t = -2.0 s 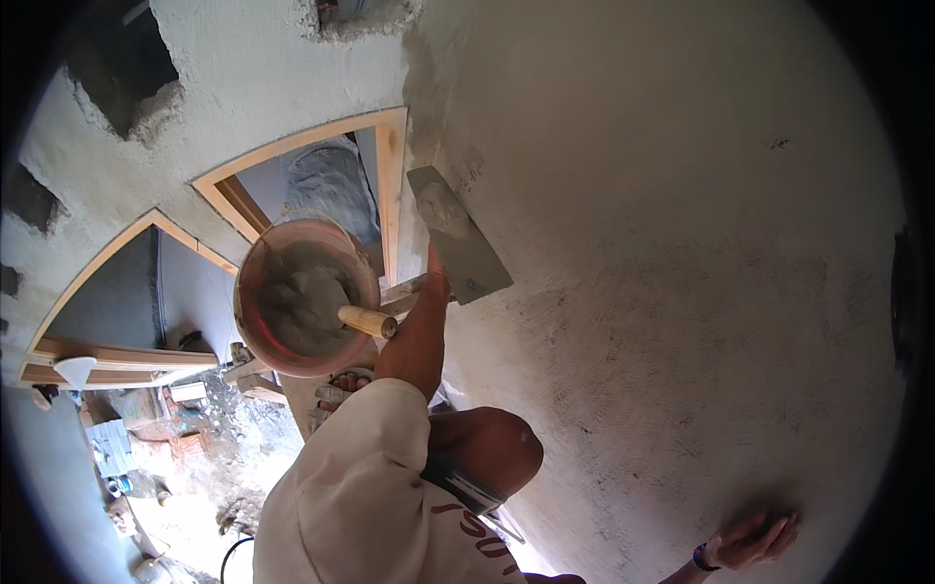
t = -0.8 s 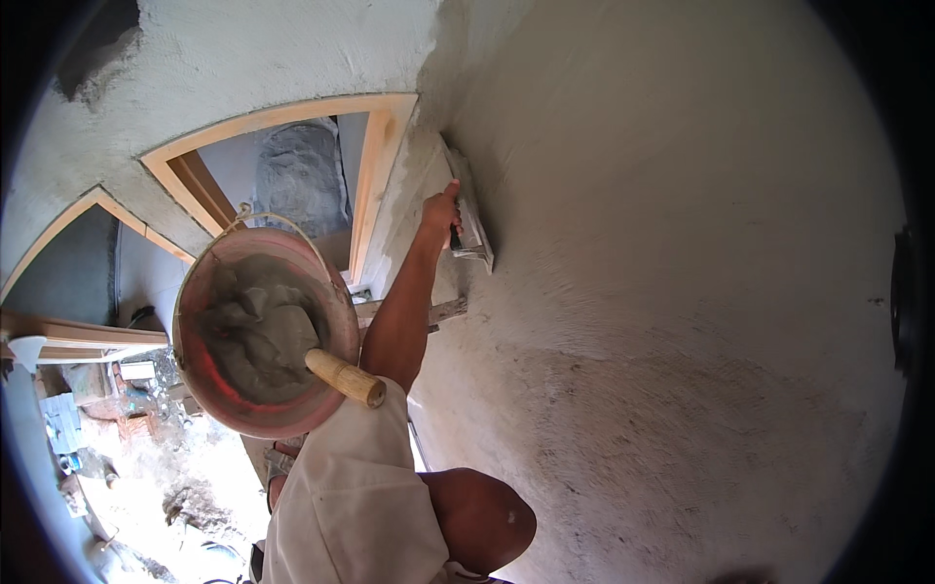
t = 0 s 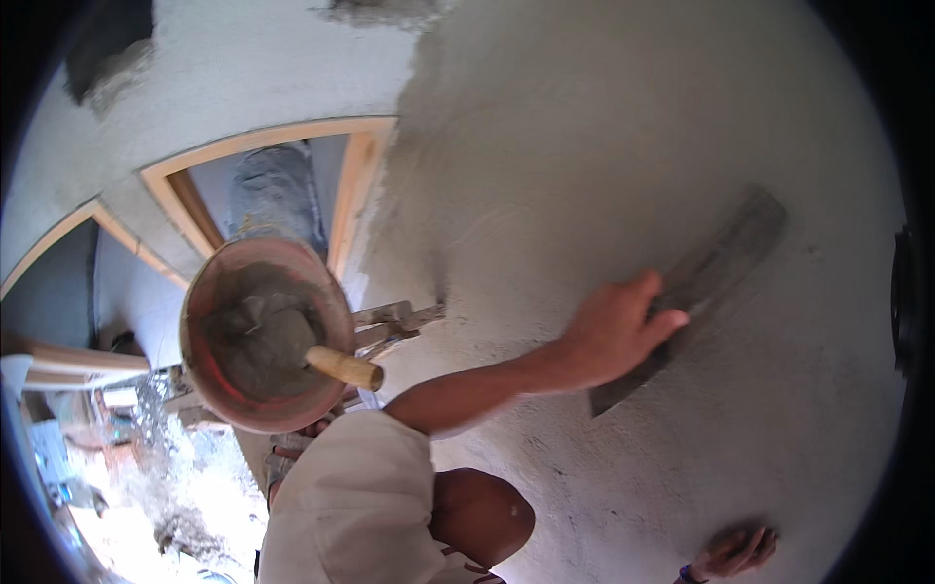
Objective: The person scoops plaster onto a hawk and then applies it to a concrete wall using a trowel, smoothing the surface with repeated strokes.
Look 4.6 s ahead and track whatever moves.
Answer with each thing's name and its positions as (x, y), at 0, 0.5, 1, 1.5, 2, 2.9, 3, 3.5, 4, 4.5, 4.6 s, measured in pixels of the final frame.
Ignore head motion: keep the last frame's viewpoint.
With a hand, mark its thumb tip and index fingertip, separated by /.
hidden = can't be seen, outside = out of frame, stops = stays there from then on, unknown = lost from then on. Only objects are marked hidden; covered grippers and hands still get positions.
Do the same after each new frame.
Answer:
rectangular steel plastering trowel: (692, 295) (507, 225) (449, 295) (429, 260) (463, 198) (524, 355) (461, 292) (480, 272) (504, 313) (460, 269) (466, 267)
left hand: (672, 307)/(646, 301) (498, 220)/(485, 228) (441, 281)/(431, 291) (417, 247)/(422, 255) (459, 186)/(464, 199) (494, 287)/(511, 300) (451, 281)/(465, 295) (475, 273)/(477, 276) (499, 317)/(501, 303) (452, 255)/(458, 267) (458, 252)/(464, 265)

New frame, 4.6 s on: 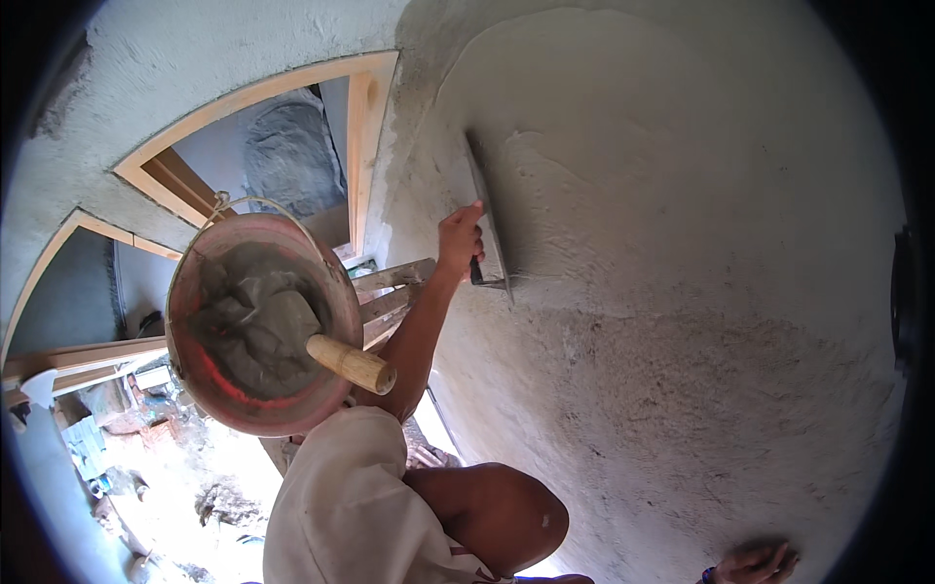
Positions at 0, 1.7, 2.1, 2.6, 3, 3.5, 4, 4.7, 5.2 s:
rectangular steel plastering trowel: (486, 218) (627, 361) (472, 321) (563, 302) (850, 395) (484, 284) (837, 345) (455, 211) (451, 171)
left hand: (477, 201)/(484, 215) (613, 382)/(578, 356) (469, 307)/(473, 319) (562, 296)/(557, 300) (836, 453)/(821, 399) (476, 273)/(481, 286) (834, 402)/(814, 345) (437, 195)/(448, 211) (442, 153)/(448, 170)
right hand: (773, 550)/(789, 539) outside/(785, 581) (779, 571)/(795, 559) (773, 568)/(796, 547) outside/(791, 566) (787, 571)/(792, 550) (782, 568)/(790, 548) (786, 567)/(793, 549) (769, 582)/(773, 575)

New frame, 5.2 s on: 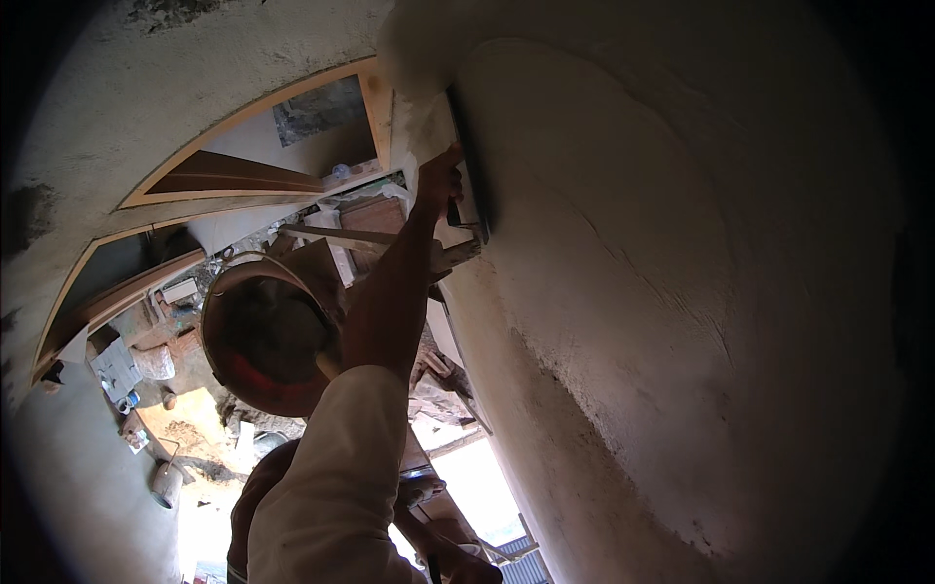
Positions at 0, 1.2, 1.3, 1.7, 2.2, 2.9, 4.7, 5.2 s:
rectangular steel plastering trowel: (467, 165) (625, 371) (584, 309) (514, 21) (661, 161) (490, 33) (453, 191) (465, 160)
left hand: (460, 145)/(465, 162) (610, 450)/(621, 383) (574, 367)/(582, 310) (499, 42)/(477, 17) (613, 218)/(605, 148) (480, 57)/(459, 29) (441, 165)/(446, 176) (454, 140)/(459, 158)
right hand: outside outside outside (649, 583)/outside outside outside unknown

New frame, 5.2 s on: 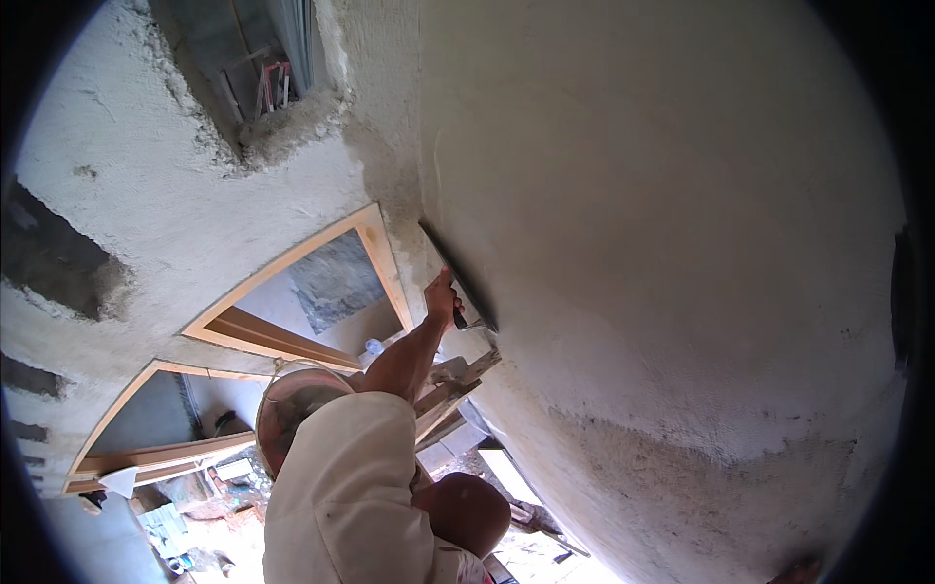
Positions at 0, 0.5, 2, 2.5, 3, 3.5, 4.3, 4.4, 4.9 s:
rectangular steel plastering trowel: (459, 280) (461, 229) (445, 59) (719, 449) outside (829, 306) (881, 240) (828, 419) hidden
left hand: (445, 266)/(454, 281) (448, 206)/(457, 226) (434, 56)/(429, 58) (703, 474)/(730, 421) outside (798, 346)/(798, 243) (850, 307)/(859, 207) (803, 462)/(848, 409) unknown

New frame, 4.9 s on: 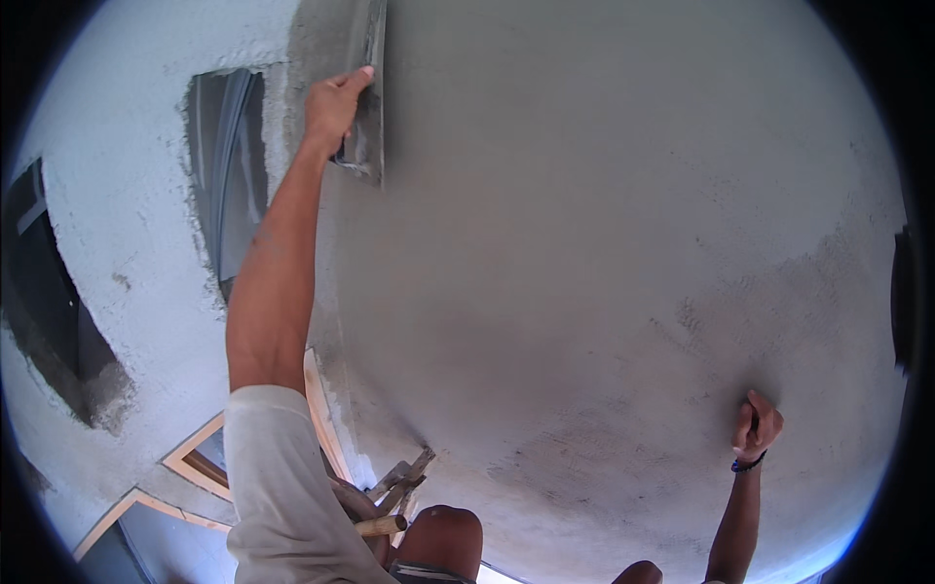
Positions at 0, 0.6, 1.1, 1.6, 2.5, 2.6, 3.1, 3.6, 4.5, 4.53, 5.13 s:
rectangular steel plastering trowel: (370, 91) (624, 403) (347, 186) (515, 262) (471, 446) (445, 451) (405, 423) (483, 368) (402, 375) (406, 358) (619, 443)
left hand: (375, 72)/(365, 81) (622, 421)/(631, 384) (345, 182)/(331, 178) (500, 300)/(478, 269) (438, 427)/(450, 434) (425, 438)/(436, 445) (387, 417)/(397, 428) (488, 393)/(472, 384) (389, 366)/(396, 373) (390, 355)/(397, 361) (604, 456)/(593, 428)
right hand: (750, 405)/(750, 396) (749, 399)/(750, 388) (761, 406)/(764, 394) (765, 409)/(769, 396) (766, 401)/(771, 388) (768, 405)/(771, 390) (762, 407)/(771, 396) (764, 402)/(772, 391) (778, 399)/(784, 383) (778, 400)/(785, 385) (755, 420)/(753, 410)

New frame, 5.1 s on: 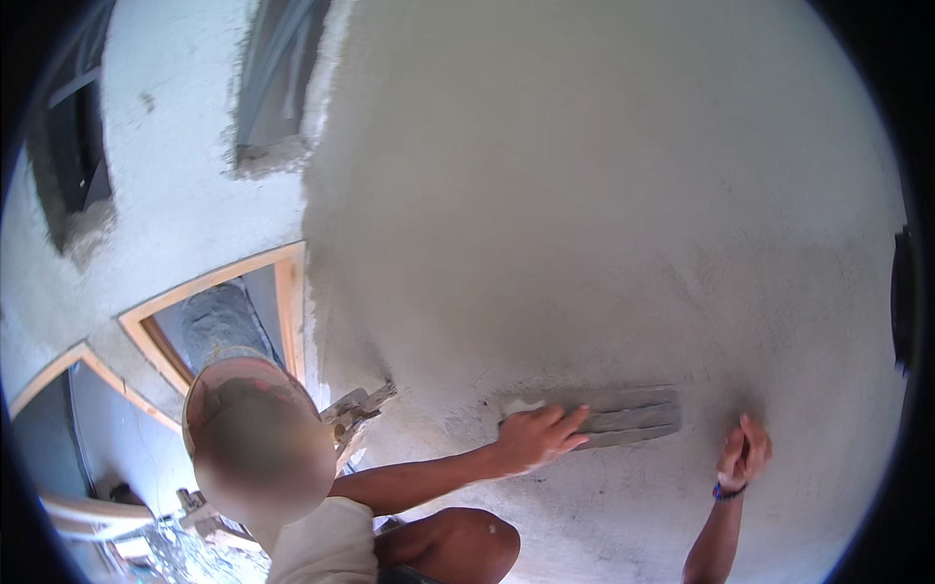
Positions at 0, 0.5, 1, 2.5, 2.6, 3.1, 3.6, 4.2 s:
rectangular steel plastering trowel: (596, 418) (382, 299) (510, 127) (143, 433) (153, 440) (181, 426) (187, 424) (208, 432)
small wooden-handled scooping trowel: (299, 419) (299, 419) (299, 419) (285, 441) (289, 433) (269, 410) (291, 416) (315, 456)
left hand: (576, 428)/(573, 392) (362, 284)/(367, 300) (502, 101)/(486, 112) (110, 425)/(132, 418) (126, 435)/(144, 423) (151, 426)/(169, 415) (158, 428)/(185, 426) (174, 434)/(200, 424)
right hand: (745, 434)/(746, 421) (748, 440)/(750, 431) (740, 445)/(740, 440) (297, 423)/(298, 401) (303, 429)/(306, 414) (295, 407)/(300, 408) (316, 416)/(315, 411) (340, 470)/(326, 453)

